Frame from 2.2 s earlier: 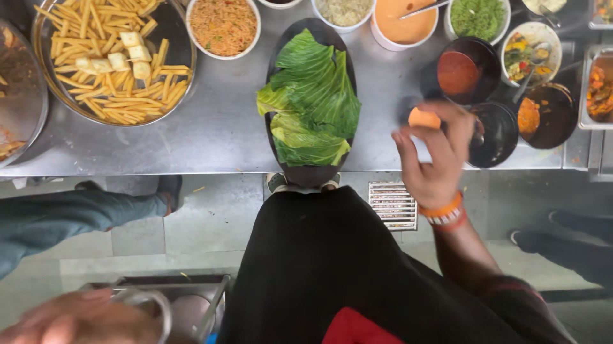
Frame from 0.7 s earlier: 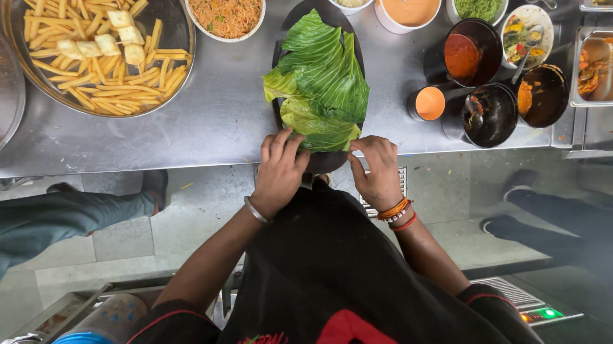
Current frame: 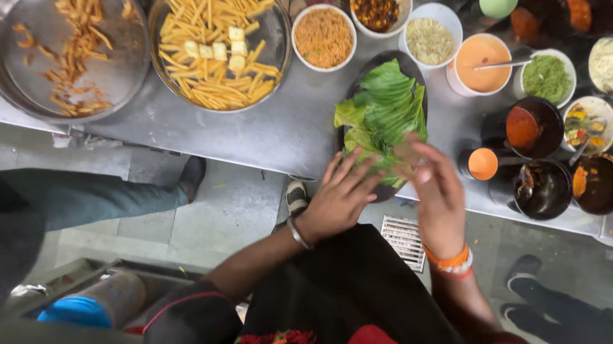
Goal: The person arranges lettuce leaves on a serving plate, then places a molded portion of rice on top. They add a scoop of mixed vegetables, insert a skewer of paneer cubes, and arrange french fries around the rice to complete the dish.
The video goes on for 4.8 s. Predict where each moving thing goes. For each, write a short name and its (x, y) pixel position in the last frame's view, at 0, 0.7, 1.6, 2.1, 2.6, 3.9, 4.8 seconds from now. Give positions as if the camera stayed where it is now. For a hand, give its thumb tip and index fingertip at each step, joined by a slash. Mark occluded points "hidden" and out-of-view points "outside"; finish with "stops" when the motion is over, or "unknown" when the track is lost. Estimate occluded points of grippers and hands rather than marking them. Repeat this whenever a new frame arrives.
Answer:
white rice bowl: (324, 38) (324, 38) outside (378, 86) (408, 221) (378, 196) (385, 220)
molded portion of orange rice: (324, 37) (324, 37) outside (378, 84) (407, 220) (380, 198) (385, 221)
left hand: (378, 196)/(384, 166) (337, 163)/(344, 149) (299, 15)/(306, 18) (338, 91)/(340, 101) (378, 221)/(381, 208) (357, 194)/(374, 185) (315, 8)/outside
right hand: (417, 178)/(417, 154) (348, 192)/(355, 165) (433, 256)/(435, 248) (453, 216)/(436, 202) (434, 212)/(409, 193) (410, 191)/(389, 170) (420, 224)/(403, 200)

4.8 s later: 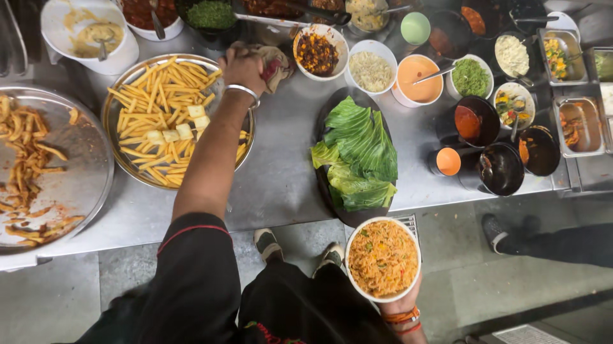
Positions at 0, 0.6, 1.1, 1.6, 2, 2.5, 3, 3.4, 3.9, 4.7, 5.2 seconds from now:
white rice bowl: (383, 259) (413, 242) (417, 244) (416, 241) (418, 241) (418, 242) (424, 234) (416, 228) (415, 231) (423, 183) (346, 181)
molded portion of orange rice: (383, 259) (413, 242) (417, 243) (416, 240) (418, 240) (418, 241) (424, 233) (416, 227) (415, 230) (413, 183) hidden
left hand: (259, 77)/(260, 70) (258, 103)/(261, 82) (329, 159)/(322, 137) (322, 152)/(315, 133) (335, 138)/(347, 118) (347, 126)/(349, 103) (342, 119)/(339, 91) (317, 148)/(312, 122) (319, 171)/(315, 154) (241, 241)/(233, 233) (216, 251)/(209, 250)
right hand: (415, 253)/(391, 233) (431, 228)/(403, 211) (445, 230)/(418, 214) (444, 228)/(417, 214) (447, 227)/(418, 213) (449, 228)/(419, 215) (454, 222)/(425, 206) (448, 218)/(422, 200) (444, 224)/(415, 206) (451, 190)/(430, 159) (341, 177)/(344, 166)

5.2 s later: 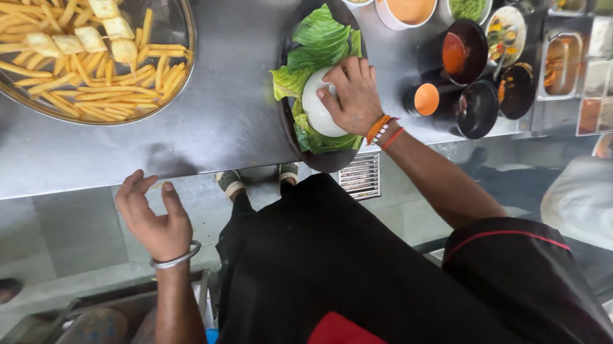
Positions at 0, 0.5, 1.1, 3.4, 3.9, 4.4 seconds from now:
white rice bowl: (330, 101) (327, 103) (323, 109) hidden hidden (276, 86)
left hand: (168, 183)/(159, 181) (174, 175)/(161, 168) (181, 164)/(170, 157) (188, 207)/(173, 199) (180, 202)/(165, 191) (186, 204)/(169, 190)

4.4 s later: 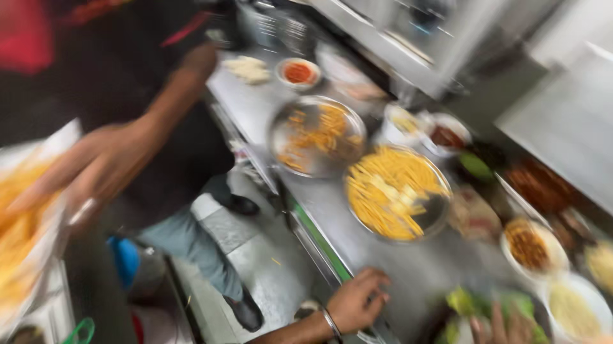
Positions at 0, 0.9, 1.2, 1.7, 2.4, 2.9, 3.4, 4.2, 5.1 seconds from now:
white rice bowl: (488, 333) outside outside outside outside outside outside outside (538, 313)
long skewer of paneer cubes: (389, 191) (389, 191) (389, 191) (389, 191) (389, 191) (389, 191) (389, 191) hidden (429, 220)
left hand: (381, 296)/(386, 282) outside outside outside outside outside outside unknown
right hand: (478, 321)/(503, 302) outside outside outside outside outside outside outside (489, 318)/(490, 315)

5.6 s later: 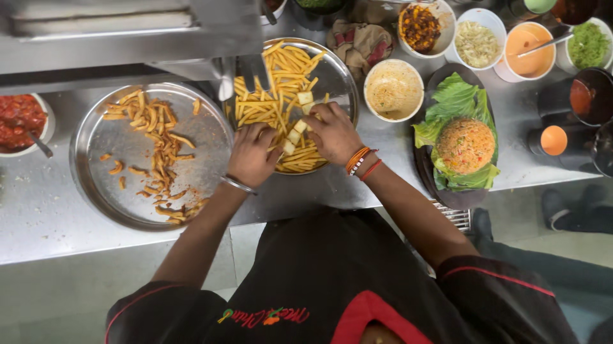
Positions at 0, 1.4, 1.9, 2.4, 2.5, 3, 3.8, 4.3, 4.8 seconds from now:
steel pan of mixed vegetables: hidden hidden hidden hidden hidden outside (496, 184) (329, 242) (347, 213)
long skewer of paneer cubes: (294, 137) (284, 147) (256, 146) stops
left hand: (281, 152)/(278, 135) (320, 158)/(308, 145) (401, 191)/(395, 185) (465, 177)/(464, 166) (473, 171)/(474, 162) (576, 130)/(593, 112) (457, 202)/(447, 190) (307, 262)/(298, 248) (327, 231)/(325, 241)

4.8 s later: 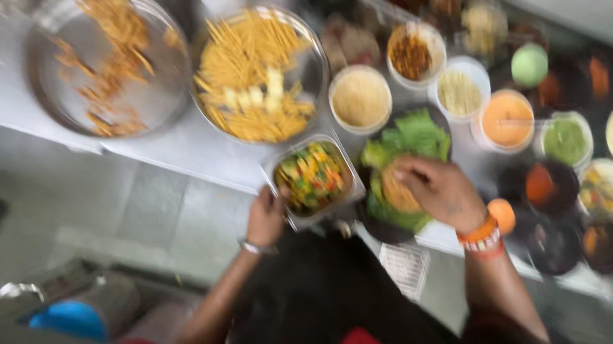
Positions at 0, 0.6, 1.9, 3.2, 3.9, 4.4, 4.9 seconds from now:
steel pan of mixed vegetables: (312, 179) (300, 163) (300, 163) (300, 163) (326, 181) (330, 179) (453, 156)
metal serving spoon: hidden outside outside hidden (349, 178) (360, 195) (507, 149)
left hand: (286, 190)/(280, 200) (185, 92)/(186, 106) outside outside (308, 168)/(287, 159) (310, 171)/(304, 168) (436, 141)/(417, 140)
right hand: (399, 175)/(397, 170) outside outside unknown

